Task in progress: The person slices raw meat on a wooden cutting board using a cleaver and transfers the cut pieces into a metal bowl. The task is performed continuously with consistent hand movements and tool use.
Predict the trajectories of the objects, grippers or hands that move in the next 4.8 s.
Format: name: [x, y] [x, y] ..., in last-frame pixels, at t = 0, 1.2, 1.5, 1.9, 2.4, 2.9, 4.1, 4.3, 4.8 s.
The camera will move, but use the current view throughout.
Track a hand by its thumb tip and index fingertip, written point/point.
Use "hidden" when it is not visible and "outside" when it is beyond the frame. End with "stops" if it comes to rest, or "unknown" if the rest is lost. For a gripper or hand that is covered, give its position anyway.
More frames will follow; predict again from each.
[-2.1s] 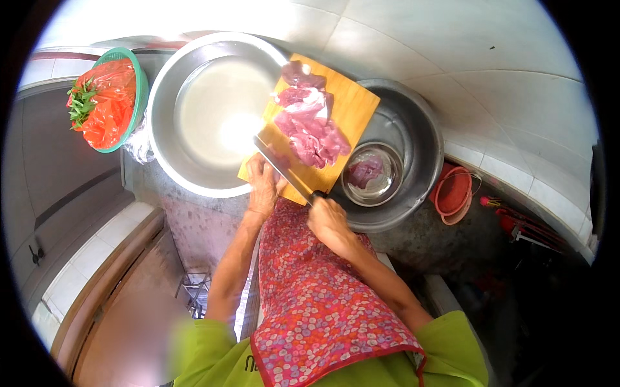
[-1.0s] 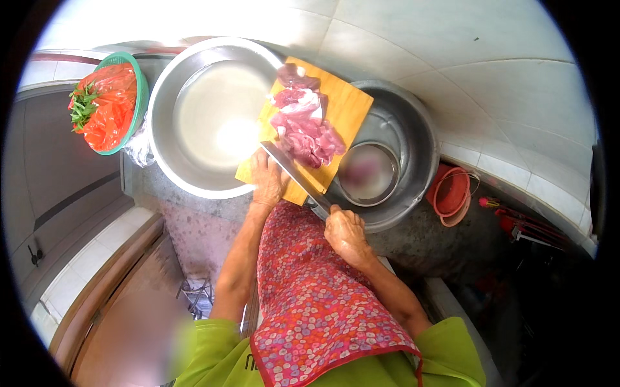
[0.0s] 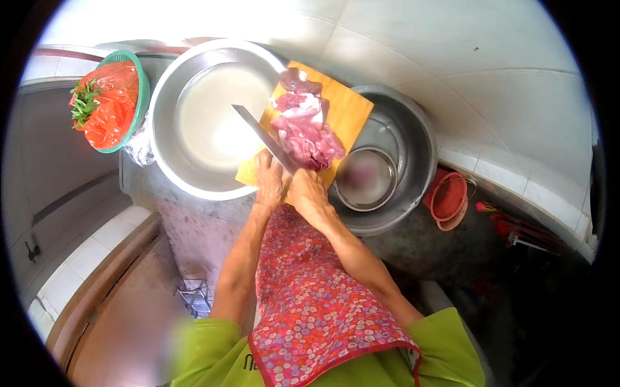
steel cleaver: [264, 137] [278, 160] [300, 162] [288, 175] [312, 168] [284, 162] [279, 168] [286, 174] [300, 157]
left hand: [288, 167]/[283, 153] [285, 164]/[277, 146] [280, 165]/[271, 153] [284, 166]/[274, 152] [283, 167]/[274, 158] [283, 166]/[273, 157] [281, 163]/[273, 152] [279, 164]/[272, 154] [275, 161]/[268, 155]
right hand: [299, 188]/[301, 187] [308, 209]/[310, 204] [327, 202]/[329, 204] [323, 222]/[327, 220] [334, 204]/[336, 203] [316, 208]/[320, 204] [314, 213]/[317, 210] [319, 216]/[321, 215] [330, 207]/[333, 205]

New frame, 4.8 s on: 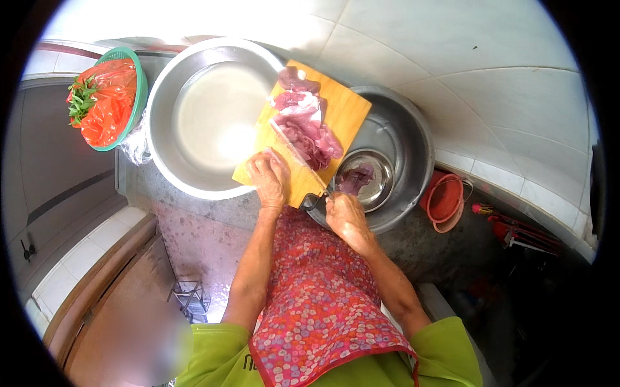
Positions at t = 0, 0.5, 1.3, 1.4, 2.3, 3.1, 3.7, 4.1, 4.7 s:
steel cleaver: [298, 156] [269, 161] [261, 154] [271, 149] [279, 175] [290, 137] [281, 180] [275, 172] [261, 157]
right hand: [328, 207]/[331, 205] [308, 208]/[309, 204] [300, 198]/[301, 196] [304, 193]/[307, 193] [314, 219]/[316, 219] [317, 192]/[320, 192] [320, 232]/[324, 227] [308, 218]/[312, 213] [301, 205]/[303, 203]

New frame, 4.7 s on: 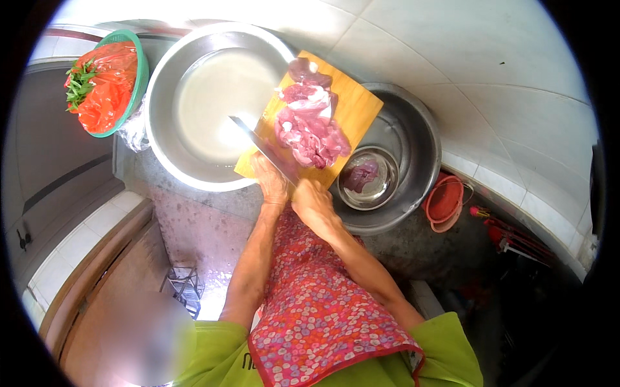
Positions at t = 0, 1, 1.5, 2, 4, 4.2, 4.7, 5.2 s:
steel cleaver: [264, 149] [279, 175] [270, 166] [277, 173] [289, 172] [284, 179] [286, 183] [265, 161]
left hand: [285, 158]/[272, 150] [279, 160]/[268, 152] [279, 157]/[269, 151] [281, 157]/[270, 151] [273, 168]/[263, 159] [280, 168]/[266, 156] stops
right hand: [303, 200]/[305, 198] [313, 222]/[316, 219] [304, 218]/[309, 212] [305, 224]/[310, 216] [326, 216]/[329, 215] [324, 227]/[328, 222] [326, 229]/[329, 227] [302, 212]/[305, 209]

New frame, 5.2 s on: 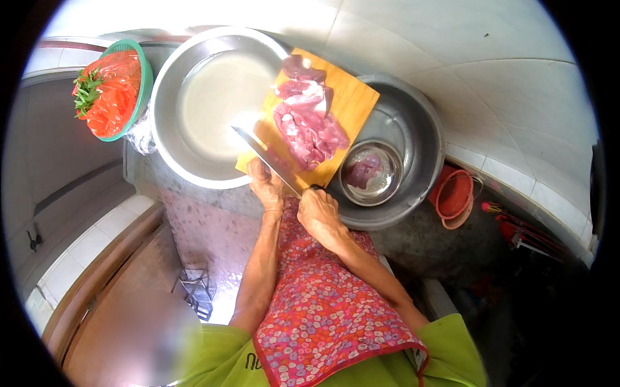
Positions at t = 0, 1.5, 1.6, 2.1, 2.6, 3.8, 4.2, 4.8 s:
steel cleaver: [266, 159] [314, 121] [312, 122] [287, 178] [269, 163] [269, 160] [326, 114] [283, 178]
small chunk of raw meat: hidden [276, 163] [276, 163] [268, 170] [267, 168] [268, 167] [268, 162] [266, 170]
right hand: [304, 208]/[307, 205] [338, 165]/[341, 166] [337, 167]/[340, 165] [328, 225]/[330, 222] [306, 208]/[308, 208] [308, 198]/[310, 195] [335, 165]/[338, 174] [318, 222]/[321, 218]

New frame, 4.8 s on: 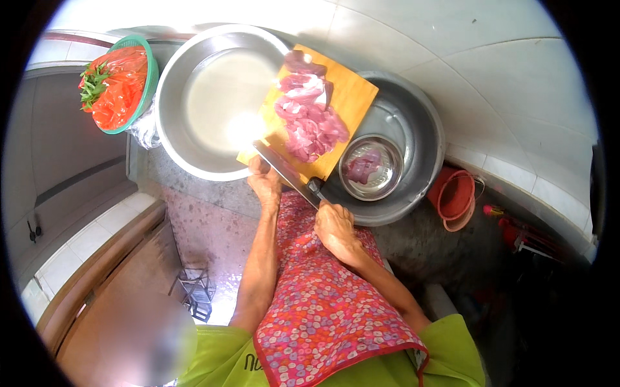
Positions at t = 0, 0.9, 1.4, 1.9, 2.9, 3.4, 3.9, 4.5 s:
steel cleaver: [285, 171] [281, 165] [291, 145] [290, 151] [293, 161] [299, 156] [298, 158] [288, 165]
small chunk of raw meat: [268, 164] [271, 164] [272, 157] [266, 156] [271, 161] [278, 158] [263, 151] [270, 156]
left hand: [276, 158]/[271, 157] [275, 160]/[272, 160] [276, 158]/[273, 157] [272, 158]/[265, 158] [278, 159]/[269, 157] [275, 156]/[271, 161] [256, 155]/[253, 151] [276, 156]/[273, 146]
right hand: [320, 216]/[323, 213] [310, 215]/[315, 209] [317, 182]/[322, 184] [326, 191]/[328, 193] [336, 203]/[338, 203] [336, 198]/[339, 198] [335, 198]/[338, 200] [326, 212]/[330, 210]

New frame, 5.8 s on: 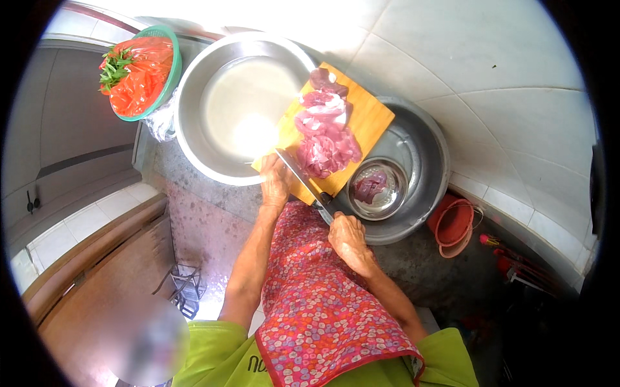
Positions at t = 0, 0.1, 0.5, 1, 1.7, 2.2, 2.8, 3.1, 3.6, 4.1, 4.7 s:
steel cleaver: [301, 177] [298, 175] [311, 177] [301, 177] [305, 167] [279, 157] [301, 177] [304, 161] [386, 153] [344, 182] [320, 209]
pile of raw meat slices: [328, 151] [328, 151] [328, 151] [328, 151] [328, 151] [328, 151] [328, 151] [328, 151] [332, 150] [329, 148] [308, 150]
left hand: [289, 167]/[290, 157] [291, 168]/[290, 158] [289, 165]/[287, 159] [292, 169]/[291, 160] [290, 165]/[288, 160] [288, 173]/[290, 159] [286, 168]/[288, 160] [286, 168]/[288, 162] [336, 185]/[309, 148] [342, 167]/[313, 136] [318, 171]/[300, 154]
right hand: [334, 225]/[336, 223] [328, 218]/[330, 216] [341, 219]/[342, 220] [332, 220]/[334, 219] [334, 208]/[336, 210] [311, 199]/[311, 197] [330, 222]/[332, 221] [324, 202]/[331, 204] [377, 190]/[382, 199] [344, 213]/[346, 211] [326, 235]/[328, 230]

